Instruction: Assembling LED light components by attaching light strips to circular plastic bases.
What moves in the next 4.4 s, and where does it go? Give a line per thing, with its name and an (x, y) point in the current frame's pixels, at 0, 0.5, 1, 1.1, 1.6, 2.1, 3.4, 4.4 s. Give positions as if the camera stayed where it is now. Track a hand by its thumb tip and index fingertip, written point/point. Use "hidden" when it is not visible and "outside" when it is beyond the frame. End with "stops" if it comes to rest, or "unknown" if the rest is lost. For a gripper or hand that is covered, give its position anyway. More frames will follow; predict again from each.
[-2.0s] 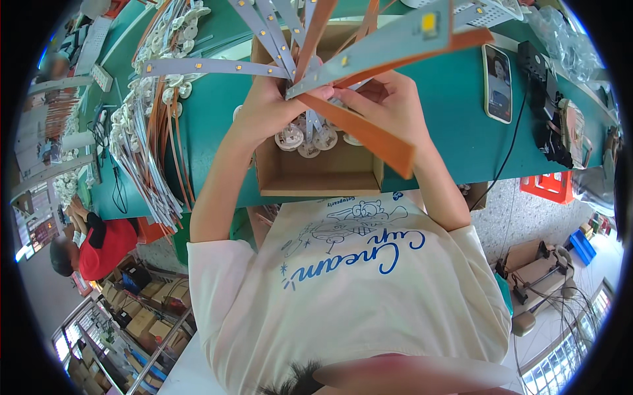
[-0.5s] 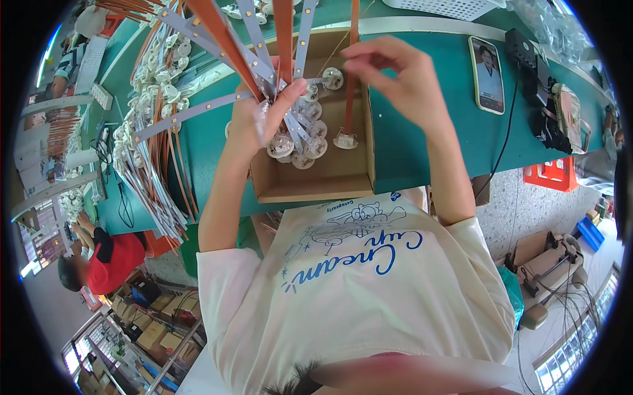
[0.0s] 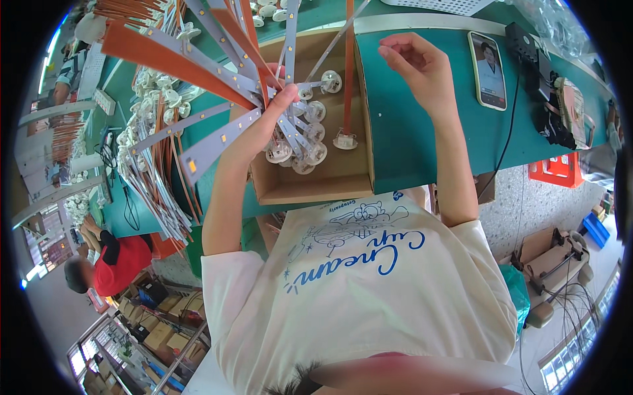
bundle of LED strips with round white bases: (269, 104) (270, 108) (270, 103) (267, 105) (243, 109) (239, 113) (153, 173) (193, 133)
open cardboard box: (315, 123) (315, 123) (315, 123) (315, 123) (315, 123) (315, 123) (344, 48) (334, 53)
orange-backed LED strip with round base: (348, 77) (348, 77) (347, 70) (345, 73) (211, 147) (199, 127) hidden hidden
grey LED strip with round base: (334, 41) (332, 37) (327, 33) (329, 29) (249, 57) (237, 75) hidden hidden
left hand: (296, 87)/(280, 68) (300, 97)/(284, 74) (298, 100)/(278, 76) (292, 100)/(274, 76) (265, 113)/(245, 87) (258, 118)/(243, 84) (106, 179)/(113, 176) (187, 122)/(212, 107)
right hand: (384, 51)/(382, 44) (342, 13)/(338, 15) (322, 6)/outside (309, 22)/(317, 5) (259, 101)/(257, 66) (239, 120)/(251, 83) (406, 87)/(399, 71) (299, 143)/(315, 58)

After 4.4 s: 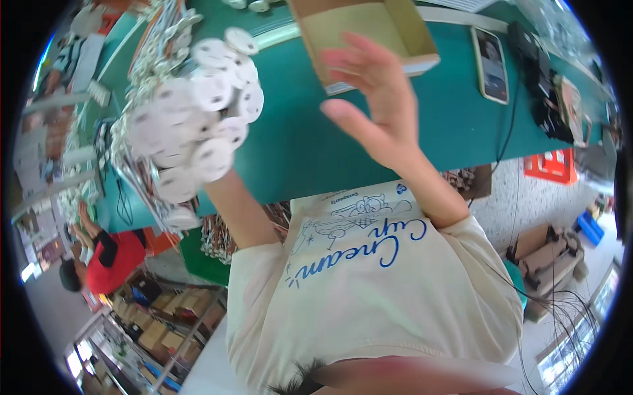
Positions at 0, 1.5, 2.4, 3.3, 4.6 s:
bundle of LED strips with round white bases: (196, 117) (263, 73) (257, 76) (261, 80) (243, 87)
left hand: (190, 105)/(218, 90) (209, 66)/(229, 53) (220, 77)/(227, 70) (218, 74)/(225, 63) (202, 83)/(217, 61)
right hand: (315, 122)/(336, 37) (272, 106)/(232, 61) (290, 199)/(254, 182) (279, 108)/(248, 69) (318, 136)/(277, 102)

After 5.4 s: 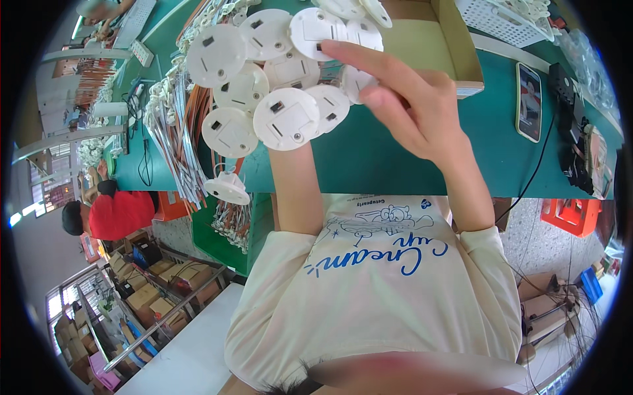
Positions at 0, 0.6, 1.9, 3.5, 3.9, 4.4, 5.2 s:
bundle of LED strips with round white bases: (277, 79) (274, 86) (238, 83) (411, 35) (436, 66) (436, 66) (417, 44)
open cardboard box: (420, 44) (420, 44) (420, 44) (415, 38) (424, 70) (420, 41) (420, 41)
left hand: (225, 85)/(265, 43) (238, 83)/(276, 53) (210, 79)/(242, 48) (423, 7)/(402, 3) outside outside (358, 17)/outside
right hand: (360, 104)/(335, 64) (433, 27)/(389, 5) (336, 167)/(316, 137) (472, 81)/(472, 53) (491, 124)/(492, 99) (469, 89)/(490, 53) (414, 2)/outside

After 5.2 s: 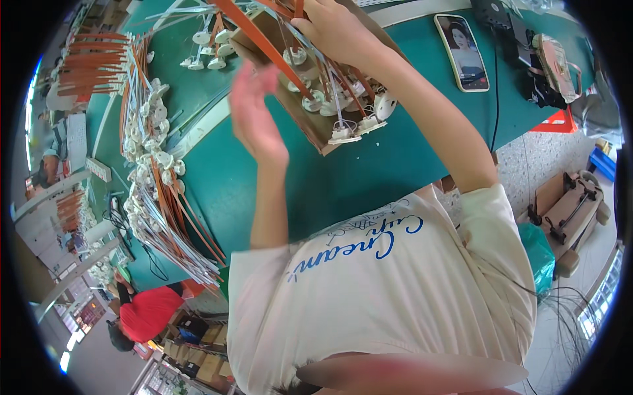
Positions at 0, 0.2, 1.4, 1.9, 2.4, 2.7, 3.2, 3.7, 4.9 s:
bundle of LED strips with round white bases: (321, 59) (305, 48) (297, 33) (298, 45) (342, 62) stops
open cardboard box: (316, 77) (316, 77) (316, 77) (329, 82) (346, 86) (350, 80) (347, 84) (347, 85) (361, 97)
smaller bundle of LED strips with round white bases: (210, 38) (210, 38) (210, 38) (210, 38) (210, 38) (210, 38) (221, 7) (116, 97) (220, 255)
left hand: (243, 93)/(236, 62) (344, 118)/(322, 76) (316, 61)/(290, 27) (309, 36)/outside (252, 69)/(241, 45) (215, 34)/(180, 38) (231, 6)/(206, 9) (124, 80)/(105, 86) (190, 218)/(197, 224)
right hand: (297, 18)/outside outside (315, 42)/(326, 10) (335, 54)/(337, 30) (389, 77)/(396, 43) (398, 78)/(407, 40) (389, 88)/(398, 49) (385, 78)/(392, 37) (233, 113)/(230, 112)

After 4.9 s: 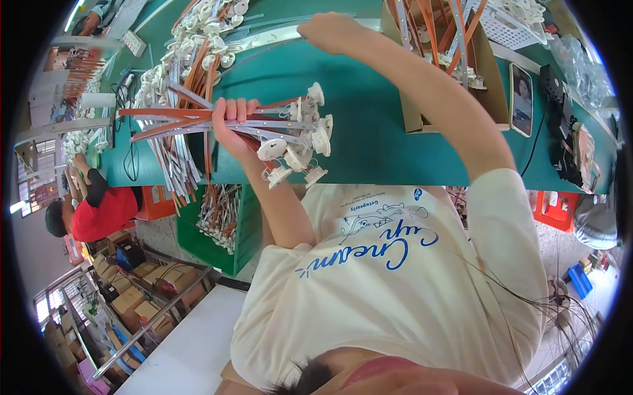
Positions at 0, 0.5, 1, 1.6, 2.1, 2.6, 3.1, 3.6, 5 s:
smaller bundle of LED strips with round white bases: (252, 123) (362, 61) (390, 35) (343, 41) (345, 42) (321, 56) (305, 65) (301, 70) (295, 84)
left hand: (220, 98)/(222, 110) (271, 35)/(285, 42) (262, 31)/(293, 26) (238, 36)/(253, 46) (221, 37)/(245, 49) (209, 50)/(229, 57) (206, 57)/(221, 69) (208, 61)/(222, 71) (236, 59)/(244, 65)
right hand: (316, 40)/(312, 40) (320, 90)/(315, 62) (374, 153)/(373, 123) (327, 164)/(327, 90) (338, 132)/(334, 66) (357, 134)/(351, 77) (342, 162)/(327, 102) (342, 162)/(322, 109) (340, 131)/(337, 116)

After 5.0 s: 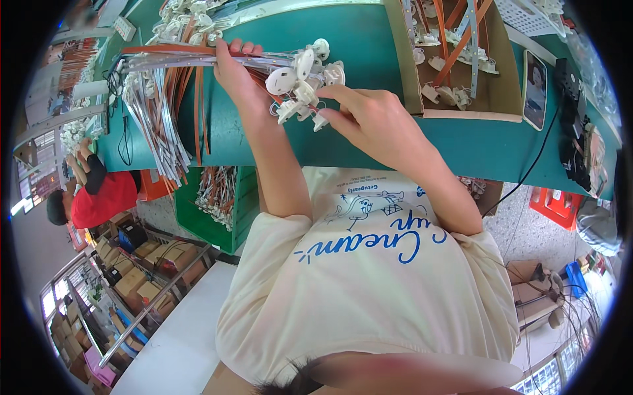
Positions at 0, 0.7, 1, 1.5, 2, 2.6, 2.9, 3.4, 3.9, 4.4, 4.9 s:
smaller bundle of LED strips with round white bases: (259, 69) (278, 70) (271, 68) (274, 65) (288, 63) stops
grey LED strip with round base: hidden hidden hidden hidden (290, 33) (453, 26) hidden hidden hidden hidden hidden
orange-backed LED strip with round base: hidden hidden hidden hidden (257, 25) (292, 33) (287, 28) (432, 18) stops
grey LED strip with round base: hidden hidden hidden hidden hidden hidden hidden hidden (308, 36) outside (513, 3)
left hand: (217, 38)/(228, 44) (252, 40)/(260, 41) (242, 45)/(256, 35) (258, 43)/(261, 34) (291, 42)/(291, 31) (281, 39)/(289, 28) (288, 43)/(296, 29) (283, 41)/(287, 28) (295, 40)/(294, 31) (288, 43)/(290, 34) (286, 41)/(288, 35)
right hand: (330, 114)/(327, 97) (332, 125)/(325, 110) (323, 118)/(323, 108) (311, 84)/(314, 62) (319, 77)/(323, 66) (457, 56)/(460, 52) (336, 69)/(340, 52) (433, 37)/(443, 20) (338, 68)/(343, 60) (477, 6)/(480, 4) (496, 1)/(499, 1)

